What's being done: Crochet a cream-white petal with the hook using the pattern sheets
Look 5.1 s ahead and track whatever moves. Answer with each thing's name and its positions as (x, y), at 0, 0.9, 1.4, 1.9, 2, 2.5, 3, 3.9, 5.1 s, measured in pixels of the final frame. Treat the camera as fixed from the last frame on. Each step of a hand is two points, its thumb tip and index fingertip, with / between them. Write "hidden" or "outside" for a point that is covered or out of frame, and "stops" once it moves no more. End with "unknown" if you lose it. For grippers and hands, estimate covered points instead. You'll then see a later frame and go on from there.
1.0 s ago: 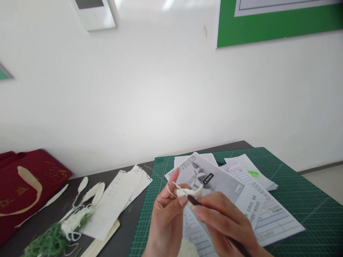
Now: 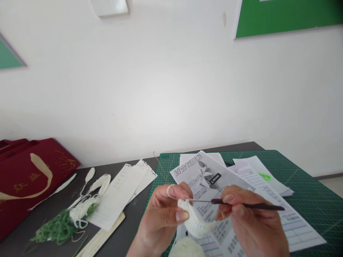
dark-handled crochet hook: (238, 205) (221, 188) (221, 184) (224, 183) (227, 180) (220, 186) (222, 188) (224, 183) (222, 184)
cream-white crocheted petal: (197, 224) (198, 193) (201, 192) (207, 196) (211, 193) (206, 205) (214, 221) (213, 206) (202, 187)
left hand: (186, 215)/(184, 200) (197, 195)/(191, 175) (193, 203)/(197, 188) (178, 187)/(163, 204) (168, 187)/(150, 210) (157, 168)/(164, 169) (182, 169)/(208, 185) (155, 161)/(162, 154) (196, 180)/(181, 154)
right hand: (235, 207)/(231, 201) (217, 187)/(213, 182) (210, 186)/(208, 181) (214, 184)/(211, 181) (216, 182)/(214, 180) (208, 189)/(206, 189) (210, 200)/(207, 199) (214, 186)/(211, 187) (208, 183)/(204, 180)

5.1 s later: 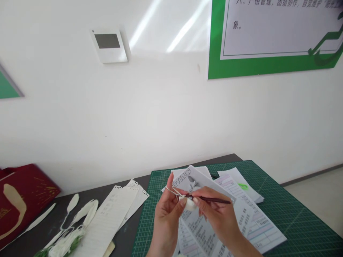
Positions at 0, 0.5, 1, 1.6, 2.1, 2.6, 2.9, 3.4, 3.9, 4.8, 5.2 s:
dark-handled crochet hook: (205, 198) (207, 204) (203, 203) (202, 206) (200, 212) (201, 211) (203, 211) (206, 218) (207, 218) (204, 198) (211, 202)
cream-white crocheted petal: (190, 203) (188, 205) (185, 206) (187, 208) (184, 211) (185, 210) (186, 210) (186, 210) (188, 209) (189, 212) (187, 212)
left hand: (185, 197)/(172, 174) (183, 198)/(172, 177) (180, 196)/(166, 176) (182, 198)/(169, 178) (172, 195)/(164, 180) (170, 192)/(164, 180) (167, 192)/(162, 180) (172, 194)/(160, 175) (183, 202)/(161, 174) (182, 202)/(168, 177) (180, 203)/(165, 179)
right hand: (195, 199)/(191, 197) (198, 206)/(197, 201) (197, 206)/(194, 200) (195, 205)/(190, 198) (194, 214)/(188, 210) (193, 212)/(188, 207) (196, 211)/(190, 205) (198, 217)/(191, 209) (199, 215)/(192, 206) (204, 197)/(198, 195) (210, 203)/(202, 203)

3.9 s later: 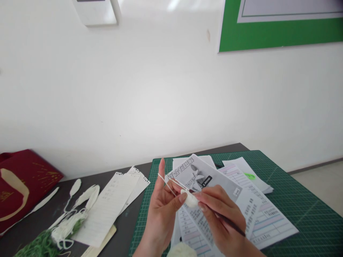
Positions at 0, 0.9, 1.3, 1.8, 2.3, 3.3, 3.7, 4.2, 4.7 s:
dark-handled crochet hook: (213, 211) (209, 189) (219, 194) (228, 206) (229, 224) (197, 218) (194, 217) (215, 208) (218, 227)
cream-white crocheted petal: (190, 200) (191, 203) (190, 203) (188, 203) (188, 203) (188, 196) (188, 195) (189, 192) (194, 194)
left hand: (185, 192)/(161, 162) (184, 193)/(169, 165) (182, 194)/(165, 167) (180, 192)/(161, 166) (180, 192)/(160, 167) (179, 192)/(157, 172) (180, 194)/(155, 175) (183, 195)/(153, 173) (185, 195)/(159, 166)
right hand: (203, 207)/(196, 198) (209, 188)/(202, 185) (216, 195)/(208, 195) (218, 208)/(208, 202) (212, 219)/(205, 210) (199, 227)/(190, 223) (196, 228)/(182, 223) (201, 205)/(192, 194) (202, 211)/(192, 202)

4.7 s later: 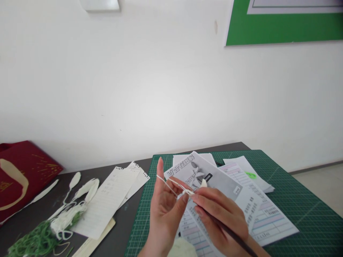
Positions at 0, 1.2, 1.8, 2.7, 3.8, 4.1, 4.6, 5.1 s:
dark-handled crochet hook: (221, 224) (217, 219) (220, 217) (214, 227) (195, 207) (203, 217) (224, 198) (220, 190)
cream-white crocheted petal: (196, 190) (188, 200) (188, 200) (192, 189) (196, 183) (192, 183) (194, 206) (198, 221)
left hand: (186, 191)/(161, 161) (176, 191)/(161, 158) (172, 200)/(172, 165) (182, 192)/(183, 175) (183, 188)/(151, 162) (181, 185)/(149, 160) (188, 201)/(161, 162) (190, 216)/(168, 163)
right hand: (203, 208)/(194, 199) (201, 209)/(190, 207) (203, 208)/(193, 207) (199, 206)/(187, 198) (201, 219)/(189, 210) (202, 214)/(189, 208) (211, 199)/(204, 201) (212, 190)/(205, 197)

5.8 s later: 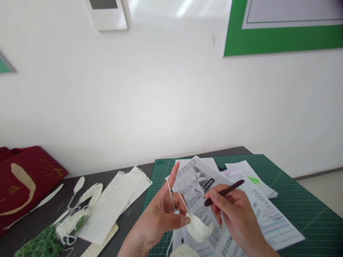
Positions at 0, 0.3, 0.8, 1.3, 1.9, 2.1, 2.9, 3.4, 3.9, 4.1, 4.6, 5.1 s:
dark-handled crochet hook: (220, 195) (224, 200) (220, 196) (204, 218) (229, 237) (216, 210) (217, 195) (217, 190) (222, 190) (218, 196) (219, 213) (219, 218)
cream-white crocheted petal: (199, 230) (198, 229) (197, 232) (193, 193) (195, 202) (199, 206) (218, 223) (218, 216) (217, 215) (208, 214) (194, 194) (201, 185)
left hand: (191, 221)/(172, 167) (189, 222)/(172, 166) (188, 224)/(172, 167) (185, 191)/(160, 164) (189, 203)/(183, 172) (159, 176)/(165, 198) (178, 185)/(181, 180) (155, 171)/(163, 179) (179, 175)/(169, 211) (183, 178)/(196, 193) (197, 195)/(190, 167) (195, 191)/(190, 192)
right hand: (210, 194)/(205, 200) (216, 206)/(210, 209) (210, 197)/(205, 204) (203, 222)/(194, 219) (201, 212)/(191, 212) (194, 212)/(190, 214) (210, 214)/(205, 216) (208, 208)/(205, 211) (206, 209)/(203, 210) (200, 209)/(198, 209) (203, 205)/(196, 198) (204, 198)/(197, 197)

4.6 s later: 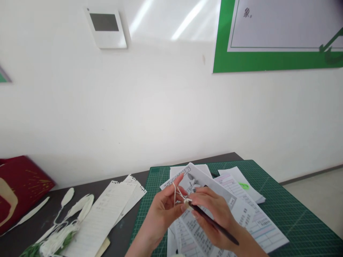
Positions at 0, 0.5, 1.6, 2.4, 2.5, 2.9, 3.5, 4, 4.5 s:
dark-handled crochet hook: (210, 221) (210, 225) (221, 226) (221, 202) (218, 198) (217, 200) (215, 193) (207, 189) (205, 193)
cream-white crocheted petal: (188, 202) (194, 193) (191, 194) (195, 220) (195, 220) (192, 215) (192, 214) (190, 202) (190, 191)
left hand: (190, 204)/(184, 176) (189, 200)/(184, 200) (185, 200)/(180, 202) (191, 217)/(188, 209) (191, 217)/(185, 214) (189, 211)/(183, 213) (188, 210)/(186, 208) (187, 203)/(185, 186) (185, 200)/(186, 182)
right hand: (196, 213)/(189, 206) (196, 206)/(190, 205) (205, 214)/(199, 214) (209, 204)/(207, 206) (208, 201)/(206, 204) (204, 197)/(204, 203) (207, 192)/(205, 197) (201, 188)/(198, 188) (199, 190)/(199, 194)

